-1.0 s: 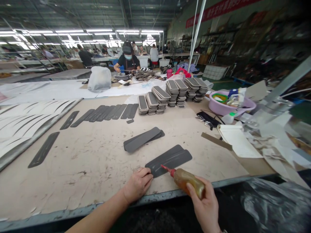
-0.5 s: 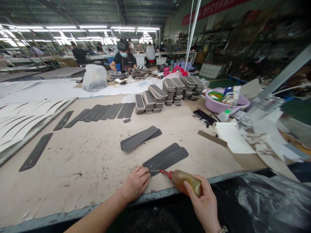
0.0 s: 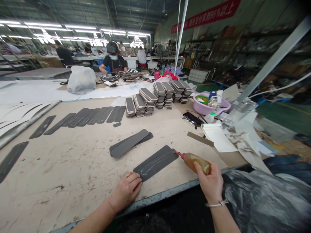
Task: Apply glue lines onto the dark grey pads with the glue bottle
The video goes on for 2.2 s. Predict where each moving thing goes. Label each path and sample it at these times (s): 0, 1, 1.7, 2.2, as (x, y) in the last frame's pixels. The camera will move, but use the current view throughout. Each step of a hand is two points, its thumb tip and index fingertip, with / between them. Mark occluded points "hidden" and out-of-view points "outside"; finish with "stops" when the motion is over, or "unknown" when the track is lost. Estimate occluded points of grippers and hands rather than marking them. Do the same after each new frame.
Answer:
amber glue bottle with red nozzle: (196, 163) (179, 181) (175, 181) (196, 168)
right hand: (197, 163)/(203, 160) (182, 181)/(186, 176) (177, 182)/(181, 176) (196, 168)/(203, 165)

